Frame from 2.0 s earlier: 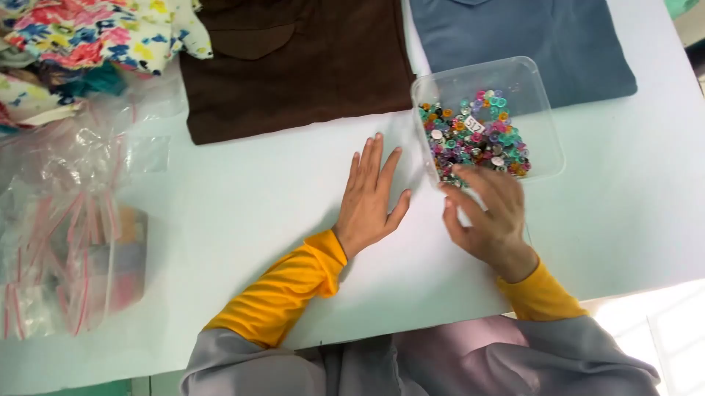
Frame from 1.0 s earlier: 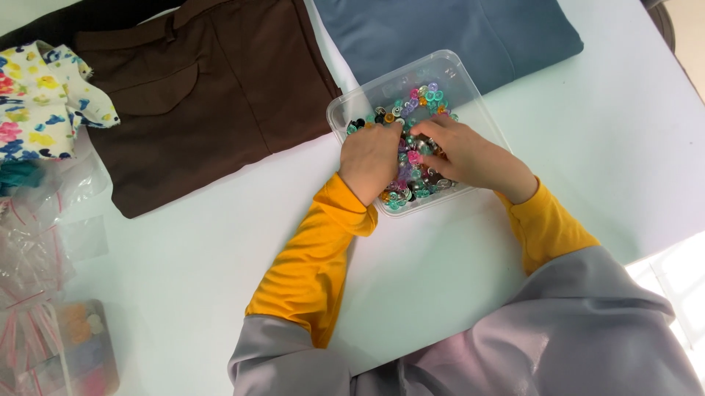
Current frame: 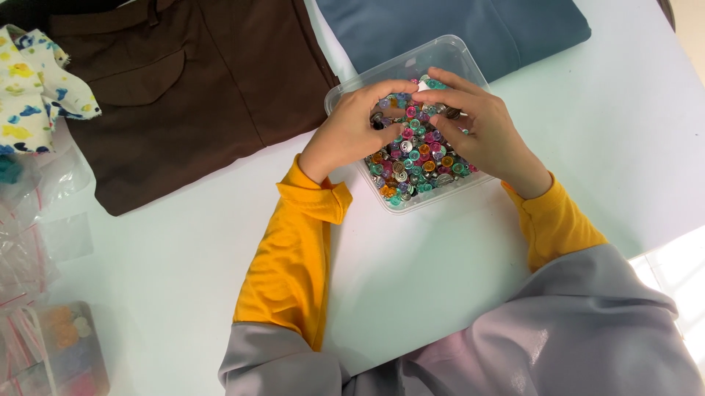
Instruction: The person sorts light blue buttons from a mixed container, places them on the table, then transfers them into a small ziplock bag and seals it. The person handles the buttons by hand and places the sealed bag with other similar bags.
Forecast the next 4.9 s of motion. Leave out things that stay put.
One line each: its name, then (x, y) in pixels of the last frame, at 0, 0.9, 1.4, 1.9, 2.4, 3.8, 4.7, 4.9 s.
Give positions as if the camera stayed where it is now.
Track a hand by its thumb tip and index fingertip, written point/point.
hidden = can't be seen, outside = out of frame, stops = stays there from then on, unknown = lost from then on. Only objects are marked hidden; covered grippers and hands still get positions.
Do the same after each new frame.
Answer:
left hand: (399, 127)/(418, 88) (398, 147)/(402, 138) (406, 164)/(403, 151) (394, 127)/(392, 127) (415, 112)/(397, 125) (259, 204)/(254, 195) stops
right hand: (435, 119)/(416, 99) (424, 163)/(417, 147) (419, 162)/(418, 142) (429, 116)/(420, 114) (420, 136)/(425, 137) (269, 204)/(264, 188) (279, 195)/(278, 184) (279, 195)/(279, 184)

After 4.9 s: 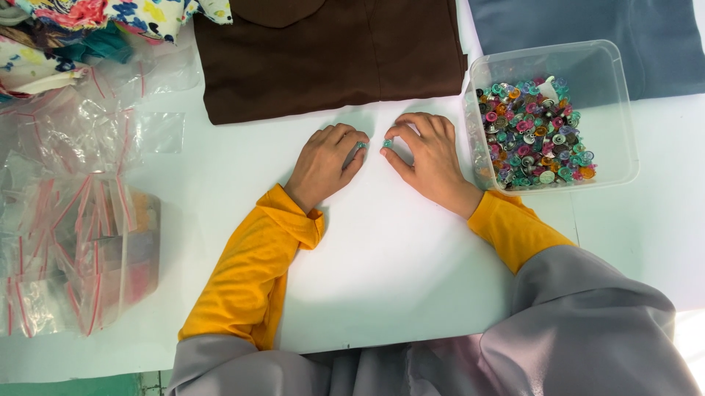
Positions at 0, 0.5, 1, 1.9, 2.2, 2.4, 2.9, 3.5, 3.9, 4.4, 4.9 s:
left hand: (362, 150)/(364, 141) (367, 152)/(367, 127) (418, 167)/(418, 139) (486, 130)/(495, 97) (497, 125)/(503, 121) (520, 127)/(522, 121) (557, 94)/(556, 90) (559, 106)/(540, 98) (547, 102)/(541, 93) (511, 136)/(515, 125) (526, 136)/(526, 127)
right hand: (384, 149)/(389, 139) (387, 151)/(389, 134) (410, 210)/(409, 208) (517, 151)/(520, 113) (547, 127)/(536, 107) (556, 106)/(542, 102) (578, 95)/(567, 78) (583, 99)/(564, 82) (578, 100)/(573, 77) (536, 138)/(535, 123) (533, 133)/(538, 118)

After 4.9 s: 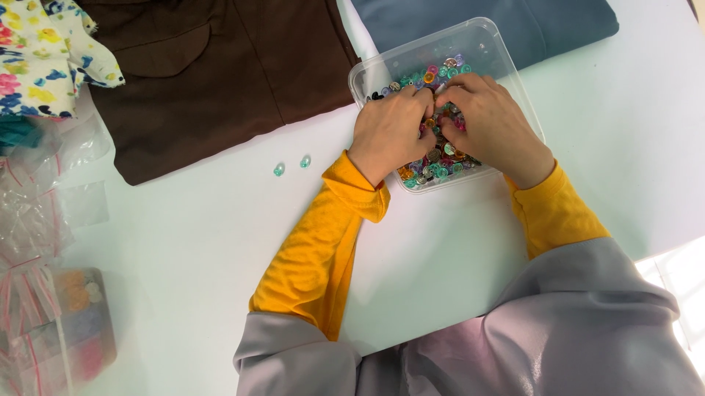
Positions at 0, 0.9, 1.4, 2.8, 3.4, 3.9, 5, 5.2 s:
left hand: (427, 132)/(423, 123) (417, 126)/(424, 114) (430, 115)/(428, 104) (233, 198)/(228, 184) stops
right hand: (441, 123)/(442, 107) (460, 110)/(448, 94) (463, 96)/(456, 106) (243, 187)/(239, 183) (248, 187)/(243, 180) (249, 187)/(246, 178) stops

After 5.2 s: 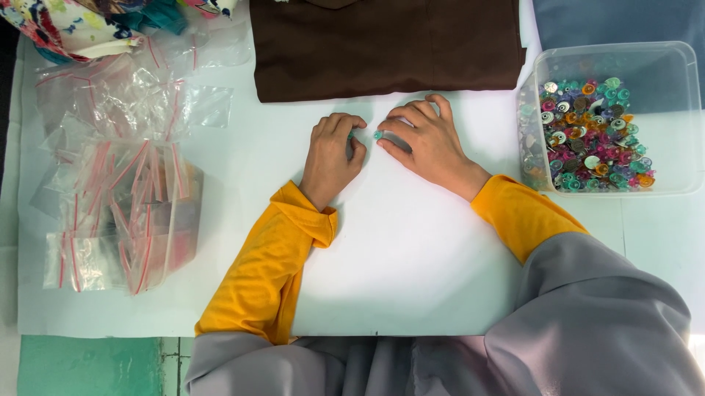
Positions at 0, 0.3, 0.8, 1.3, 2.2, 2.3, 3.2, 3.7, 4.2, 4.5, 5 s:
left hand: (353, 141)/(363, 129) (356, 143)/(363, 126) (388, 154)/(390, 138) (581, 175)/(588, 152) (555, 155)/(566, 117) (551, 148)/(565, 118) (588, 99)/(610, 89) (621, 119)/(617, 115) (640, 103)/(631, 115) (621, 97)/(595, 117) (599, 114)/(602, 111)
right hand: (380, 139)/(383, 130) (390, 143)/(392, 123) (435, 159)/(441, 137) (607, 133)/(616, 115) (594, 140)/(600, 109) (598, 139)/(600, 113) (639, 113)/(633, 95) (630, 112)/(627, 100) (635, 116)/(636, 86) (610, 137)/(614, 115) (635, 117)/(627, 111)

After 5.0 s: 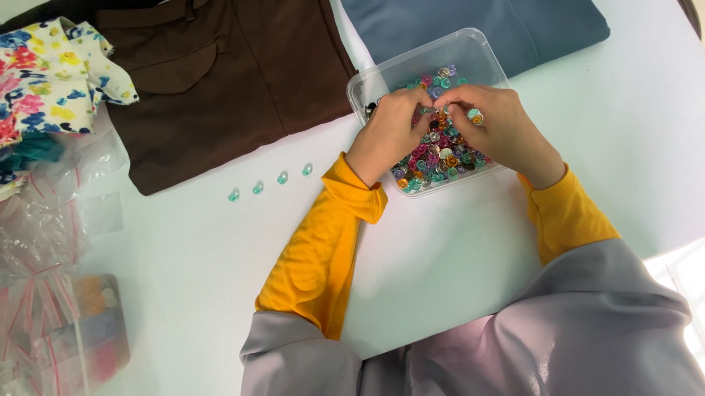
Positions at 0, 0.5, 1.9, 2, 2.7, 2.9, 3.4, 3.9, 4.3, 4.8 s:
light blue button: hidden (388, 150) (290, 191) (289, 191) stops
left hand: (428, 112)/(431, 108) (393, 154)/(395, 142) (287, 200)/(279, 196) (286, 201)/(278, 197) (319, 222)/(313, 216) (352, 216)/(344, 202) (420, 153)/(418, 112) (407, 131)/(414, 121) (405, 110)/(422, 84) (411, 126)/(428, 104)
right hand: (449, 110)/(439, 107) (431, 138)/(421, 133) (313, 191)/(302, 167) (314, 191)/(302, 168) (314, 219)/(308, 208) (343, 215)/(339, 211) (440, 124)/(428, 118) (439, 122)/(431, 118) (439, 101)/(436, 81) (426, 102)/(435, 116)

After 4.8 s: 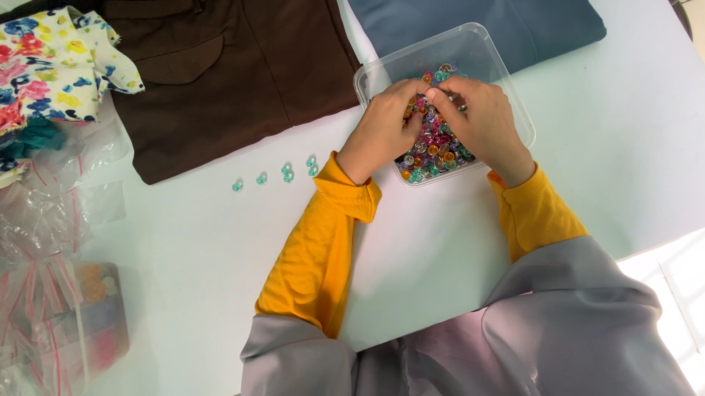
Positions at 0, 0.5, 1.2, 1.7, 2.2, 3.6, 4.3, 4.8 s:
light blue button: hidden hidden (428, 102) (397, 140) hidden (233, 202) stops
light blue button: hidden hidden hidden hidden (317, 221) (255, 191) stops
left hand: (415, 115)/(431, 93) (419, 138)/(425, 123) (430, 111)/(435, 94) (398, 146)/(392, 148) (228, 216)/(223, 218) (237, 207)/(231, 201) (236, 204)/(231, 202) (244, 212)/(234, 213)
right hand: (430, 91)/(438, 106) (449, 115)/(446, 116) (440, 103)/(435, 100) (415, 137)/(421, 123) (320, 223)/(311, 217) (261, 194)/(260, 186) (265, 192)/(266, 188) (280, 186)/(278, 177)

